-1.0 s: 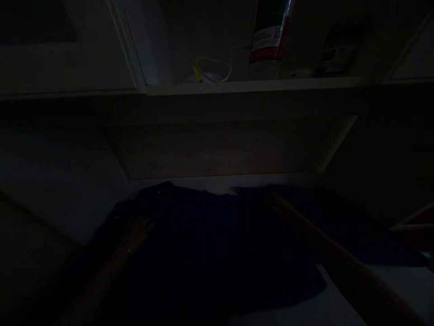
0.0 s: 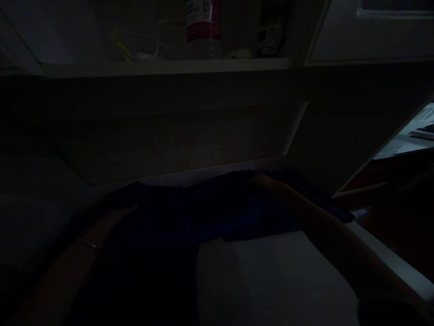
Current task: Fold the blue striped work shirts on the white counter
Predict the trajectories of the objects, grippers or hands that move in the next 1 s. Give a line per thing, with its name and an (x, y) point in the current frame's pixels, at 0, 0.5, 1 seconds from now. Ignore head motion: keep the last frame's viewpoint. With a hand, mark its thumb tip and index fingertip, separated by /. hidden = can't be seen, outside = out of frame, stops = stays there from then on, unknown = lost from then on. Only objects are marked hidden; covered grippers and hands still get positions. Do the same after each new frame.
dark blue work shirt with wide reflective stripes: (244, 213) (273, 202) (270, 215)

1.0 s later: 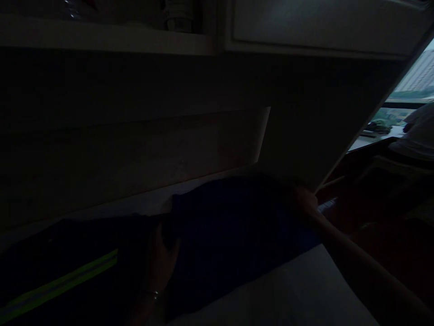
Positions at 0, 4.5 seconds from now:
dark blue work shirt with wide reflective stripes: (241, 240) (264, 230)
dark blue work shirt with wide reflective stripes: (75, 290) outside
left hand: (179, 235)/(168, 224) outside

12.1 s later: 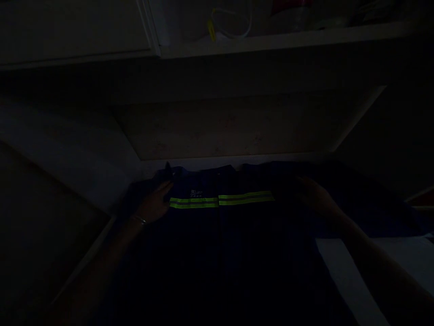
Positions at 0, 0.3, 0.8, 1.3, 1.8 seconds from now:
left hand: (168, 201)/(173, 184) (200, 223)/(203, 207) (194, 202)/(191, 191) (190, 195)/(187, 187) (187, 192)/(183, 184)

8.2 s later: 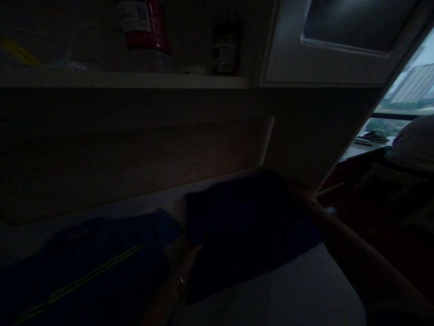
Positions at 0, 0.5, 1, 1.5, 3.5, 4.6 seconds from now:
dark blue work shirt with wide reflective stripes: (248, 234) (245, 233) (240, 226) stops
blue work shirt with thin yellow stripes: (95, 281) (95, 281) (95, 281) (95, 281) (181, 283) (188, 289)
left hand: (200, 236)/(196, 229) (206, 213)/(206, 201) (213, 207)/(208, 198) (219, 264)/(216, 238) (144, 289)/(145, 269) outside
right hand: (286, 192)/(287, 180) (270, 189)/(265, 180) (265, 197)/(260, 190) (257, 227)/(250, 213) (243, 227)/(243, 222) outside/(56, 318)

